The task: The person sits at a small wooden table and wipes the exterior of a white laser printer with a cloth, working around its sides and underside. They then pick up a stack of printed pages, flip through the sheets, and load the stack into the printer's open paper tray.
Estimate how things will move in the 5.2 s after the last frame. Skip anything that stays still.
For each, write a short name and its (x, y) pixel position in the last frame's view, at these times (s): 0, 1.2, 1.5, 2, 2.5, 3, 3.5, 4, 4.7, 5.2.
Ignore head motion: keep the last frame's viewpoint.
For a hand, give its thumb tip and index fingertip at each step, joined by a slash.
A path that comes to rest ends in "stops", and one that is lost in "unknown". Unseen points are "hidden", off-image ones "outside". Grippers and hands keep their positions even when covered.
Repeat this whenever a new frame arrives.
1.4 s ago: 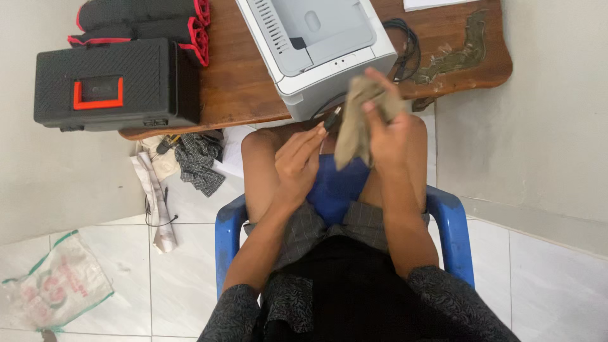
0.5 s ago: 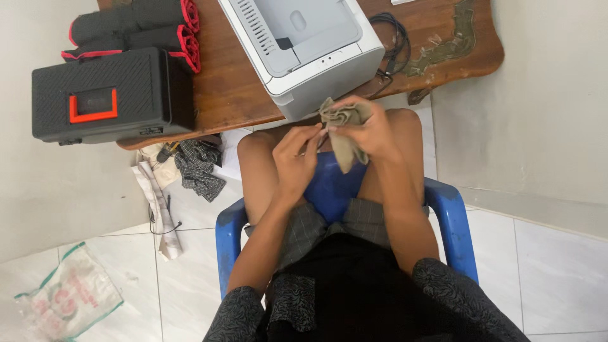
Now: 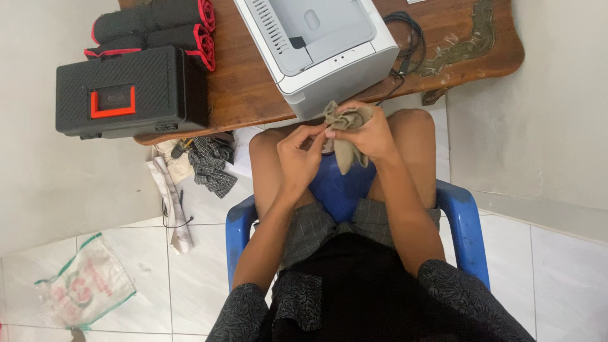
white laser printer: (318, 46) (299, 44) (297, 46) (298, 48) (300, 47) (299, 44) (301, 27) (293, 2) (275, 21) (280, 26)
khaki cloth: (346, 128) (316, 28) (316, 29) (318, 29) (322, 29) (322, 28) (321, 26) (313, 22) (339, 18) (346, 29)
black cable: (411, 46) (383, 36) (380, 34) (387, 34) (392, 35) (399, 32) (403, 23) (398, 15) (405, 28) (411, 37)
left hand: (324, 132)/(325, 125) (265, 106)/(263, 100) (264, 103)/(262, 99) (271, 104)/(265, 93) (273, 103)/(271, 94) (278, 101)/(275, 94) (283, 100)/(278, 95) (278, 96)/(275, 94) (295, 85)/(248, 64) (289, 90)/(252, 61)
right hand: (326, 134)/(331, 116) (305, 27)/(310, 14) (305, 29)/(312, 17) (307, 30)/(314, 21) (309, 30)/(318, 17) (309, 29)/(319, 18) (307, 26)/(321, 21) (302, 23)/(317, 17) (326, 20)/(330, 0) (335, 35)/(344, 24)

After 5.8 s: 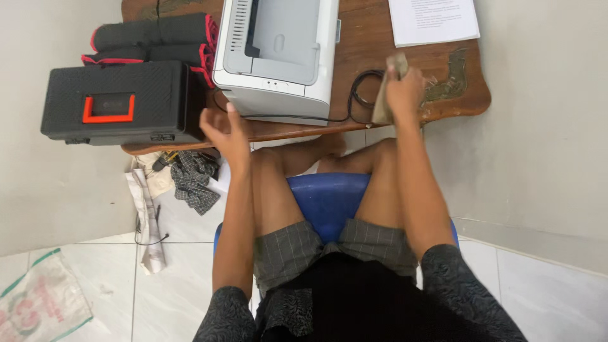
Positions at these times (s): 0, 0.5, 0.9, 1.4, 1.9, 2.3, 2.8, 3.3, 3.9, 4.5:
white laser printer: (277, 52) (277, 52) (277, 52) (277, 52) (297, 48) (307, 48) (330, 42) (331, 38) (312, 40) (282, 61)
khaki cloth: (388, 87) (403, 96) (298, 120) (254, 48) (338, 47) (335, 51) (324, 66) (439, 48) (367, 69) (354, 83)
black cable: (363, 97) (371, 109) (269, 138) (224, 97) (238, 126) stops
left hand: (232, 106)/(206, 105) (254, 98)/(234, 90) (243, 102)/(237, 93) (220, 104)/(211, 96) (295, 59)/(246, 89) (289, 60)/(243, 66) (284, 34)/(261, 18) (301, 40)/(252, 14) (285, 46)/(239, 28) (242, 76)/(218, 47)
right hand: (382, 71)/(398, 68) (392, 99)/(394, 83) (286, 127)/(287, 110) (234, 35)/(246, 24) (331, 58)/(324, 23) (332, 60)/(328, 28) (325, 78)/(323, 45) outside (360, 45)/(387, 26) (354, 105)/(358, 77)

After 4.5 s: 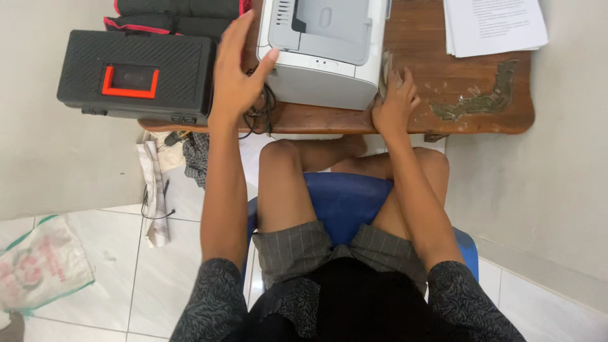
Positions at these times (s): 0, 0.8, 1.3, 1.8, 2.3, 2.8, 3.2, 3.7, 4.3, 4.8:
white laser printer: (323, 43) (353, 58) (360, 53) (361, 54) (353, 54) (353, 55) (352, 54) (352, 56) (347, 56) (348, 53)
khaki cloth: (386, 74) (369, 108) (409, 102) (399, 105) (396, 109) (390, 108) (387, 111) (393, 107) (396, 103) (370, 107)
left hand: (275, 54)/(251, 16) (325, 93)/(307, 55) (320, 109)/(305, 63) (318, 113)/(308, 67) (315, 113)/(305, 67) (313, 112)/(305, 66) (315, 113)/(306, 67) stops
right hand: (381, 98)/(392, 68) (351, 118)/(365, 111) (399, 104)/(419, 95) (391, 108)/(407, 97) (389, 106)/(404, 96) (385, 109)/(398, 98) (382, 111)/(395, 99) (387, 110)/(400, 100) (387, 105)/(398, 92) (366, 109)/(373, 94)

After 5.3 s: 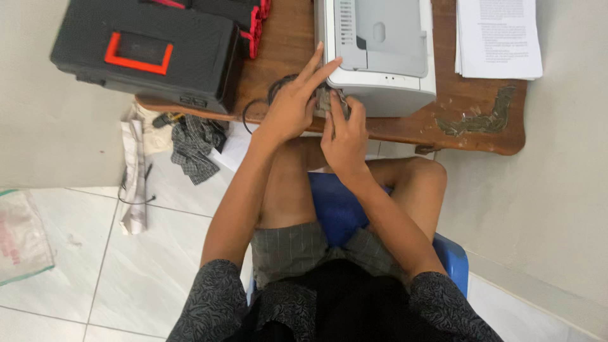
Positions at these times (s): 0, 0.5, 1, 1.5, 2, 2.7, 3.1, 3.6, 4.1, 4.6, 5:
white laser printer: (377, 49) (380, 50) (380, 49) (380, 49) (378, 53) (374, 56) (372, 57) (373, 60) stops
khaki cloth: (330, 102) (318, 104) (332, 109) (326, 99) (331, 87) (392, 110) (412, 106) (397, 115) (399, 114) (401, 117) (405, 116)
left hand: (313, 99)/(339, 58) (309, 97)/(343, 56) (325, 89)/(317, 76) (323, 83)/(317, 79) (305, 92)/(335, 59) (332, 98)/(334, 61) (334, 98)/(329, 62) stops
right hand: (329, 114)/(332, 91) (307, 126)/(312, 104) (331, 123)/(340, 103) (325, 112)/(330, 90) (331, 94)/(326, 77) (385, 108)/(396, 97) (402, 110)/(416, 100) (394, 115)/(409, 105) (395, 115)/(411, 107) (395, 116)/(409, 107) (398, 115)/(414, 108)

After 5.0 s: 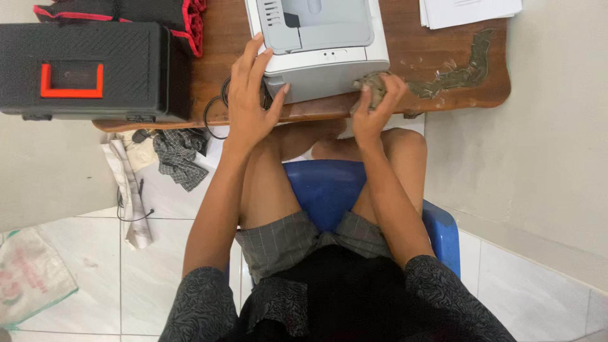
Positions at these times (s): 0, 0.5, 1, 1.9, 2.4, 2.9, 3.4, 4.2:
white laser printer: (318, 38) (320, 34) (320, 35) (321, 37) (319, 35) (321, 38) (313, 31) (301, 28)
khaki cloth: (373, 85) (370, 88) (364, 87) (374, 85) (376, 85) (362, 85) (362, 83) (317, 85)
left hand: (285, 87)/(269, 50) (285, 86)/(270, 47) (285, 85)/(272, 48) (285, 86)/(270, 48) (284, 87)/(270, 49) (284, 84)/(271, 49) (281, 85)/(265, 50) (240, 75)/(265, 48)
right hand: (366, 86)/(381, 76) (363, 86)/(378, 77) (359, 88)/(373, 76) (368, 85)/(382, 74) (370, 84)/(383, 73) (357, 87)/(369, 74) (360, 80)/(370, 67) (317, 88)/(316, 76)

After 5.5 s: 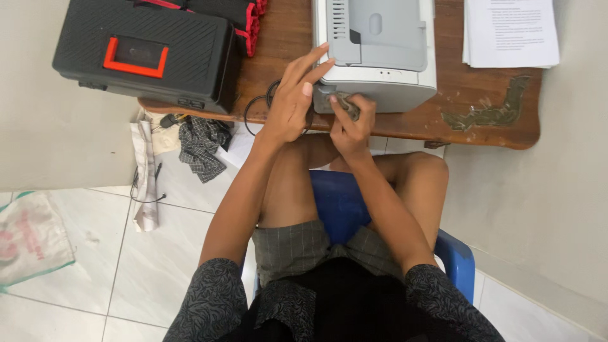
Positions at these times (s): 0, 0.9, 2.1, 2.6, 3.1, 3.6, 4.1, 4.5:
white laser printer: (374, 46) (379, 59) (377, 55) (376, 55) (375, 53) (374, 55) stops
khaki cloth: (346, 105) (356, 111) (374, 111) (383, 113) (398, 113) (409, 110) (402, 113) (408, 116)
left hand: (307, 83)/(333, 61) (330, 95)/(334, 65) (335, 110)/(333, 65) stops
right hand: (341, 110)/(332, 100) (348, 114)/(343, 106) (368, 116)/(366, 106) (377, 116)/(374, 107) (393, 114)/(402, 109) (404, 110)/(416, 105) (395, 114)/(409, 109) (403, 115)/(415, 112)

